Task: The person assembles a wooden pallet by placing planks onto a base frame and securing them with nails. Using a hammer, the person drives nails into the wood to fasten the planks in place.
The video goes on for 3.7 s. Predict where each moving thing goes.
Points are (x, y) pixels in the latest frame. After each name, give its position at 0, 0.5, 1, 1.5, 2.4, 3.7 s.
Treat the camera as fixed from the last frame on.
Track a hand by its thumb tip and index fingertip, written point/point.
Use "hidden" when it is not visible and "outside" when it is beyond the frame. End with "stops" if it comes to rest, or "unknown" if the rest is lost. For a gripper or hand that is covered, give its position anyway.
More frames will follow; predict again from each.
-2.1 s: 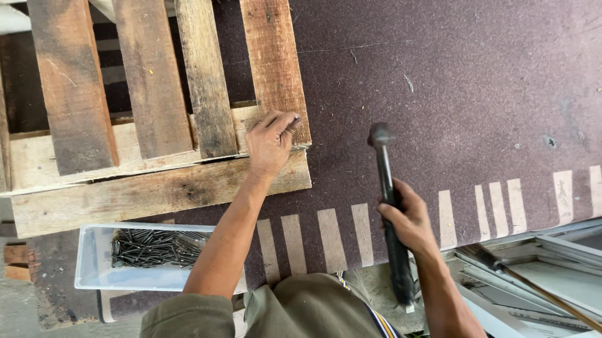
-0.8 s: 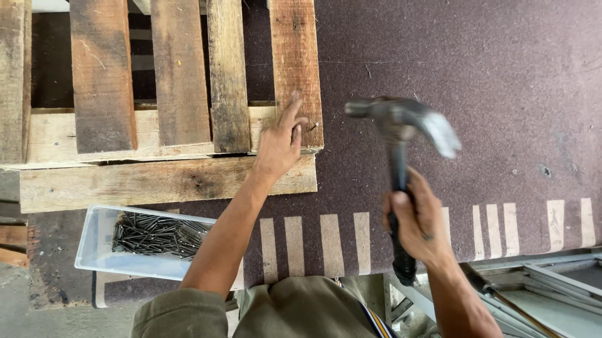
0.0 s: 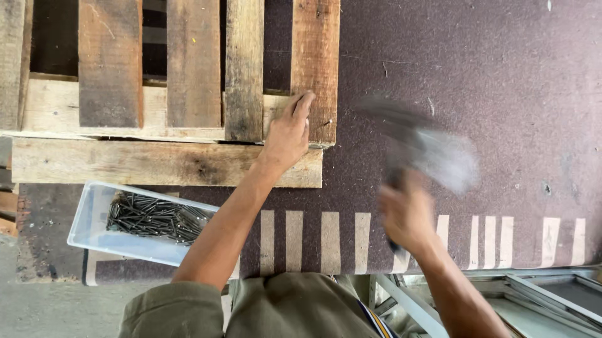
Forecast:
claw hammer with black grip: (403, 167) (411, 168) (377, 167) (395, 159) (370, 161) (370, 161)
left hand: (302, 121)/(310, 92) (308, 147)/(318, 116) (303, 137)/(302, 119) (315, 144)/(303, 96) (313, 140)/(305, 94) (170, 235)/(166, 222)
right hand: (392, 193)/(390, 192) (411, 189)/(399, 176) (385, 182)/(385, 183) (398, 175)/(397, 177) (372, 175)/(381, 179) (362, 174)/(369, 177)

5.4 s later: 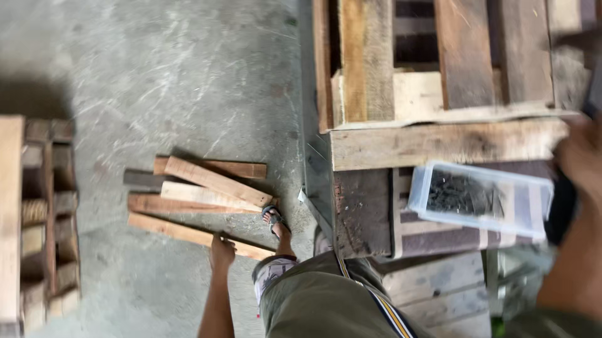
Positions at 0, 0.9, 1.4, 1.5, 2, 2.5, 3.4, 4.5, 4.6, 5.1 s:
claw hammer with black grip: (583, 127) (481, 108) (491, 123) (487, 108) outside outside outside stops
left hand: (227, 227)/(227, 220) (460, 206)/(452, 203) (289, 42)/(305, 47) outside outside outside outside outside outside outside
right hand: (557, 130)/(573, 140) (474, 112)/(482, 122) (481, 111)/(482, 123) (476, 91)/(473, 103) outside outside outside outside outside outside

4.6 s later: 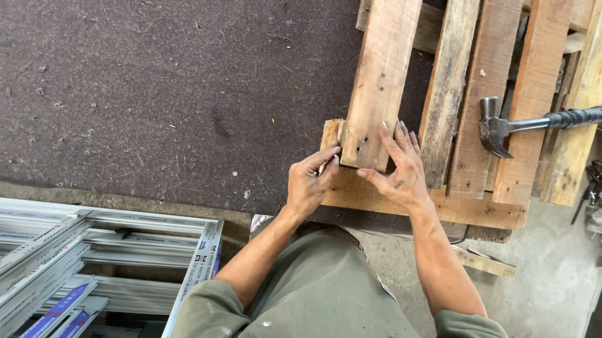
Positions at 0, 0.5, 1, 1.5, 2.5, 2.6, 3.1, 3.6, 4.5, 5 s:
claw hammer with black grip: (536, 123) (536, 123) (536, 123) (536, 123) (536, 123) (536, 123) (536, 123) (521, 135) (444, 195) (431, 205)
reddish-tan wooden plank: (381, 80) (376, 100) (374, 95) (380, 89) (375, 95) stops
steel nail: hidden hidden (331, 135) (348, 128) (357, 141) stops
left hand: (337, 159)/(337, 145) (334, 158)/(338, 149) (329, 146)/(331, 135) (352, 133)/(351, 126) (356, 141)/(359, 134) (357, 142)/(360, 134) (353, 139)/(362, 135) (352, 139)/(358, 134) (356, 143)/(358, 136) (352, 150)/(339, 104)
right hand: (356, 174)/(382, 123) (355, 172)/(381, 124) (350, 171)/(381, 125) (361, 173)/(383, 129) (351, 167)/(383, 128) (360, 171)/(385, 129) (555, 136)/(569, 112) (528, 138)/(544, 134) (429, 217)/(438, 192) (424, 229)/(422, 213)

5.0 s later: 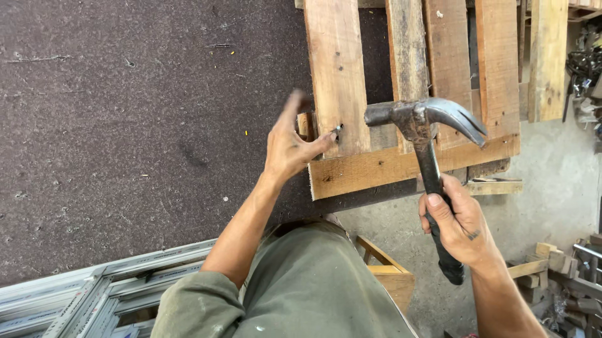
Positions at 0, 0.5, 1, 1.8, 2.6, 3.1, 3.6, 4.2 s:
claw hammer with black grip: (429, 171) (419, 167) (414, 172) (402, 172) (401, 174) (401, 172) (422, 178) (397, 172)
left hand: (334, 138)/(306, 95) (333, 146)/(314, 105) (332, 148)/(321, 100) (334, 167)/(326, 112) (326, 167)/(325, 110) (317, 166)/(325, 109) (311, 125)/(324, 112) (316, 124)/(327, 110)
right hand: (429, 197)/(422, 180) (420, 197)/(413, 176) (416, 200)/(414, 173) (408, 210)/(409, 182) (410, 205)/(411, 175) (406, 198)/(411, 165) (418, 205)/(424, 173) (409, 205)/(405, 186)

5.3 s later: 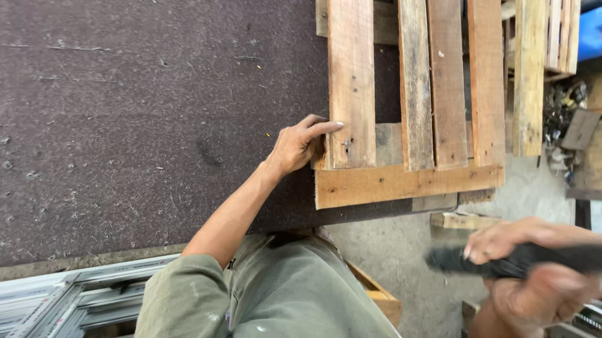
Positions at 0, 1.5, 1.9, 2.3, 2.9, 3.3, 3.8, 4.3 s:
claw hammer with black grip: (555, 260) (496, 223) (509, 225) (510, 219) (376, 223) (421, 231) (421, 235) (419, 223)
narrow weathered grey plank: (416, 84) (416, 84) (416, 84) (416, 84) (416, 84) (416, 84) (407, 85) (412, 55)
left hand: (312, 139)/(339, 122) (309, 138)/(338, 125) (317, 133)/(340, 123) (317, 132)/(339, 124) (248, 135)/(255, 132) (337, 151)/(342, 146) (412, 134)/(393, 92) (407, 136)/(393, 93)
right hand: (530, 253)/(500, 232) (419, 219)/(422, 207) (442, 225)/(438, 221) (464, 238)/(458, 226) (371, 238)/(372, 245) (416, 235)/(407, 239) (418, 239)/(413, 247) (416, 231)/(412, 236)

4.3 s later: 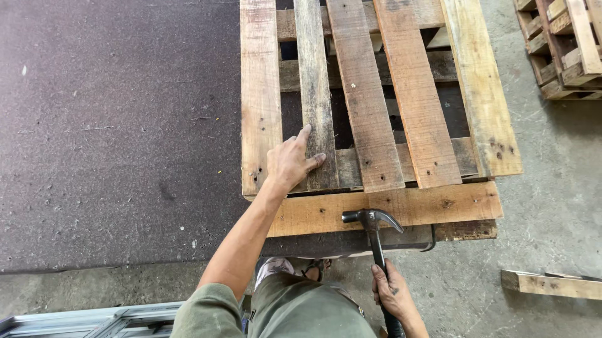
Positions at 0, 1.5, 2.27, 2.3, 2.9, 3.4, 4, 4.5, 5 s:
claw hammer with black grip: (379, 258) (452, 280) (522, 183) (518, 182) (524, 182) (527, 174) (565, 191) (568, 191) (599, 161)
narrow weathered grey plank: (315, 92) (343, 134) stops
yellowish wooden plank: (482, 86) (482, 86) (495, 108) (495, 111) (498, 113) (500, 108) (494, 115) (501, 118) (499, 117)
left hand: (324, 161)/(305, 125) (491, 153)/(473, 127) (506, 145)/(471, 121) (507, 145)/(472, 122) (498, 152)/(468, 121) (502, 152)/(475, 120) (495, 155)/(467, 124) (501, 153)/(475, 123) (501, 154)/(471, 124)
right hand: (374, 267)/(374, 273) (449, 286)/(439, 288) (519, 176)/(516, 185) (517, 179)/(515, 188) (521, 180)/(517, 188) (523, 173)/(522, 181) (574, 194)/(566, 204) (571, 193)/(563, 204) outside/(597, 177)

